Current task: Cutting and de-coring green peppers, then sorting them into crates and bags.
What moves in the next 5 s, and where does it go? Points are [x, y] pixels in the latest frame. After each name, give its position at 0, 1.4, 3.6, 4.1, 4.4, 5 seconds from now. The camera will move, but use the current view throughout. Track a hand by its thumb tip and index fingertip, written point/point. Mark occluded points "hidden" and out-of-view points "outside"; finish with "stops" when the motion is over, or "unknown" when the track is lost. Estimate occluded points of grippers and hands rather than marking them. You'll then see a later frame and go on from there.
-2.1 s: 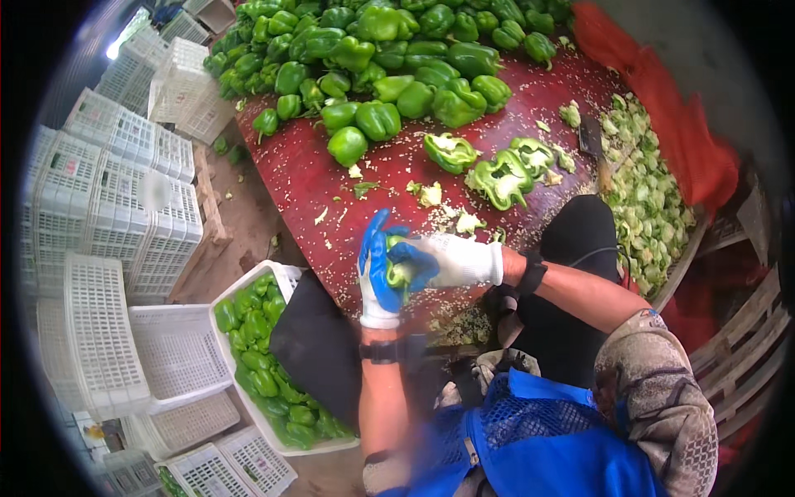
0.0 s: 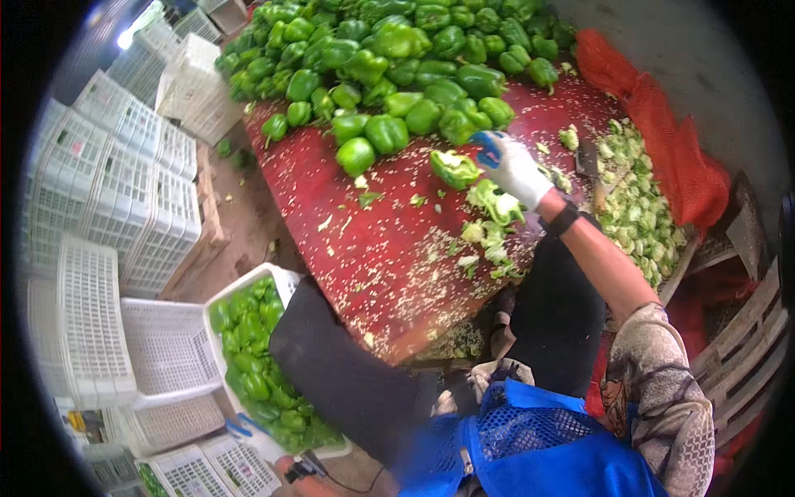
green pepper half: [455, 169] [396, 280] hidden hidden hidden hidden
green pepper half: [496, 203] [496, 203] [496, 203] [467, 220] [419, 271] [404, 259]
left hand: [241, 421]/[225, 420] [392, 255]/[395, 243] [244, 430]/[233, 422] [383, 266]/[380, 240] [387, 249]/[408, 241] [384, 254]/[381, 238]
right hand: [480, 158]/[479, 137] [419, 299]/[402, 273] [502, 166]/[496, 143] [481, 242]/[467, 212] [446, 295]/[424, 251] [420, 245]/[416, 234]

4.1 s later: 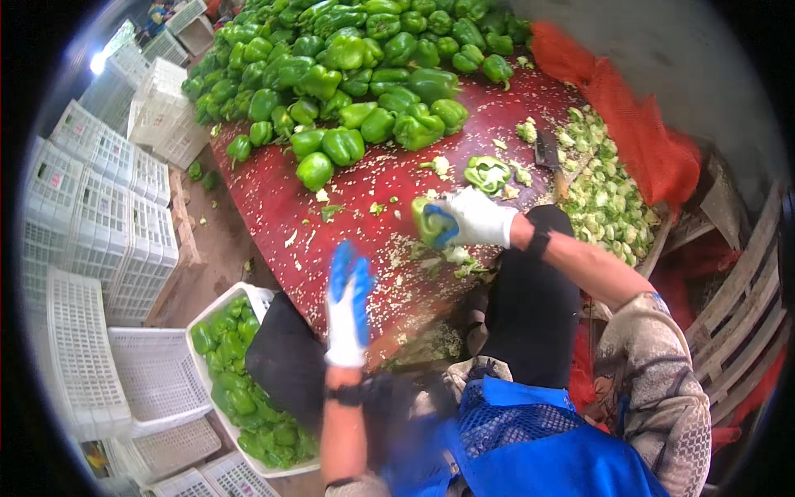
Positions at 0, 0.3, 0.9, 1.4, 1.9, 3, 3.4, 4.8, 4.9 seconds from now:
green pepper half: [431, 220] [385, 273] [371, 262] [369, 259] [381, 272] [398, 254] [410, 225] hidden hidden
left hand: [348, 271]/[346, 246] [355, 255]/[375, 245] [351, 260]/[349, 244] [363, 255]/[347, 233] [357, 264]/[356, 246] [380, 260]/[385, 236] [444, 244]/[386, 200] [287, 448]/[265, 455] [270, 436]/[245, 443]
right hand: [449, 240]/[432, 212] [413, 295]/[388, 253] [386, 248]/[382, 237] [399, 274]/[384, 266] [399, 268]/[391, 256] [420, 241]/[409, 217] [428, 225]/[420, 186] [438, 142]/[423, 136] [489, 112]/[479, 101]

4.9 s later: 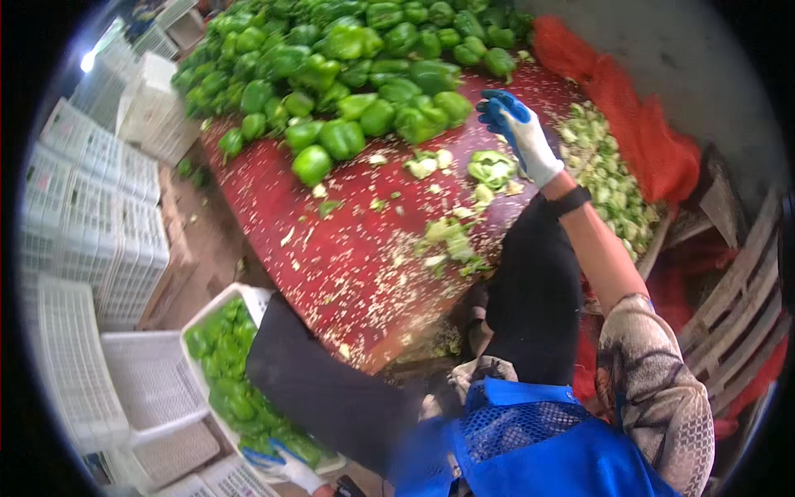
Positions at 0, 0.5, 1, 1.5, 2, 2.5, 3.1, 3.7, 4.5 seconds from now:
green pepper half: [492, 169] [447, 175] [375, 257] [383, 267] [372, 273] [359, 258] [374, 254] [364, 256] [217, 341]
left hand: [269, 443]/[244, 452] [345, 293]/[333, 268] [335, 255]/[356, 236] [371, 258]/[369, 233] [345, 253]/[359, 236] [320, 259]/[335, 245] [344, 264]/[357, 249] [357, 268]/[332, 252] [192, 356]/[197, 323]
right hand: [496, 107]/[485, 96] [463, 180]/[466, 176] [397, 245]/[386, 212] [403, 271]/[382, 261] [399, 279]/[383, 249] [382, 277]/[376, 254] [387, 243]/[388, 239] [375, 234]/[369, 229] [387, 313]/[370, 308]

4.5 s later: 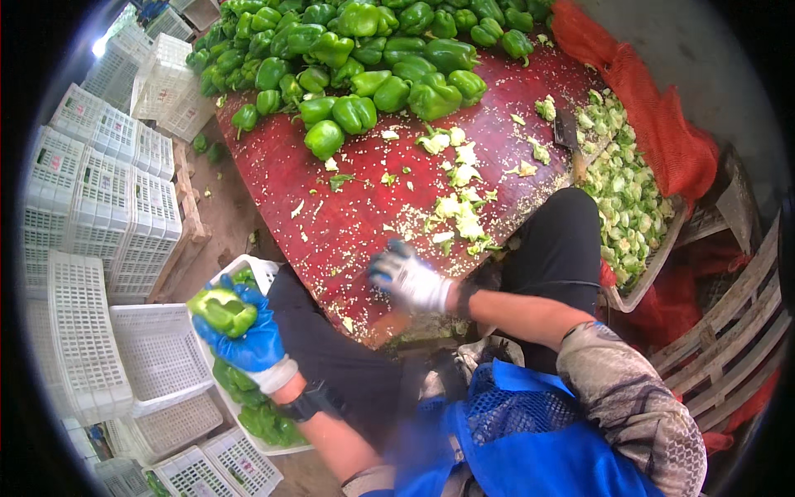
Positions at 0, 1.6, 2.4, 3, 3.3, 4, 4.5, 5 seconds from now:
green pepper half: [224, 311] [237, 422] hidden hidden hidden hidden hidden hidden
large green bell pepper: [354, 114] [354, 114] [354, 114] [354, 114] [345, 123] [406, 165] [408, 165] [399, 169]
cleaver with wooden handle: [568, 138] [568, 138] [568, 138] [568, 138] [568, 138] [568, 138] [591, 111] [417, 147]
pile of pepper core scraps: [461, 205] [499, 191] [524, 155] [541, 132] stops
left hand: [197, 324]/[204, 292] [233, 416]/[231, 402] [315, 387]/[281, 380] [250, 347]/[218, 328] [343, 235]/[319, 210] [373, 191]/[354, 181] [403, 165]/[380, 157] [393, 173]/[371, 163]
right hand: [394, 289]/[376, 283] [484, 156]/[479, 138] [450, 165]/[439, 143] [384, 132]/[382, 105] [358, 144]/[339, 126] [571, 157]/[584, 153] [589, 141]/[601, 122] [442, 176]/[446, 159]

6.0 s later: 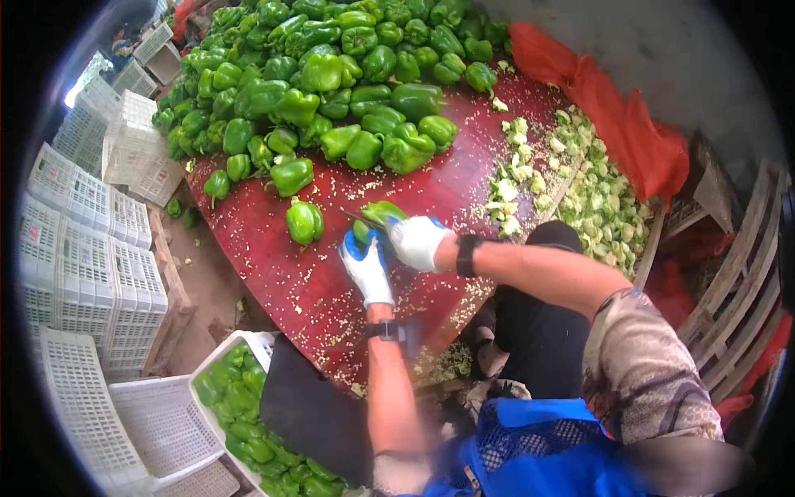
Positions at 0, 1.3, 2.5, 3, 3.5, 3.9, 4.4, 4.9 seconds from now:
round green bell pepper: [304, 222] [337, 269] [345, 278] [377, 260] [390, 282] [378, 286] [381, 303] [386, 301]
cleaver with wooden handle: [373, 224] [351, 256] [493, 148] [510, 167] stops
left hand: [369, 239]/[350, 233] [328, 267]/[312, 261] [323, 292]/[319, 264] [376, 281]/[341, 259] [344, 298]/[350, 265] [360, 292]/[353, 274] [351, 286]/[349, 263] [357, 291]/[362, 274]
right hand: [394, 246]/[390, 229] [385, 275]/[383, 253] [505, 155]/[510, 143] [391, 271]/[388, 291] [402, 303]/[394, 278] [396, 307]/[388, 280] [393, 319]/[374, 294] [393, 319]/[377, 298]

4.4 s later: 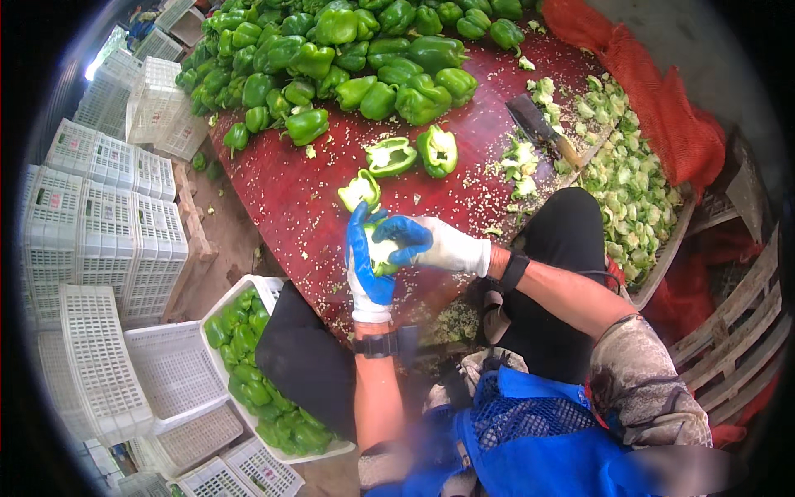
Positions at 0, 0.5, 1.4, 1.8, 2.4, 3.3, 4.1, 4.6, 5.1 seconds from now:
round green bell pepper: [381, 246] [388, 247] [371, 241] [381, 239] [398, 244] hidden hidden hidden hidden
green pepper half: [360, 191] [360, 191] [360, 191] [360, 191] [360, 191] [378, 189] [310, 300] [354, 263] [371, 268]
left hand: [358, 228]/[361, 206] [365, 233]/[374, 218] [347, 230]/[350, 210] [370, 231]/[367, 205] [400, 239]/[393, 216] [275, 398]/[251, 396] [286, 289]/[306, 262] [356, 266]/[350, 241] [369, 267]/[356, 235]
right hand: [395, 265]/[380, 238] [399, 267]/[385, 244] [415, 193]/[409, 174] [387, 254]/[397, 244] [442, 189]/[439, 157] [413, 190]/[391, 165] [378, 282]/[337, 273] [382, 287]/[370, 248] [387, 298]/[368, 266]

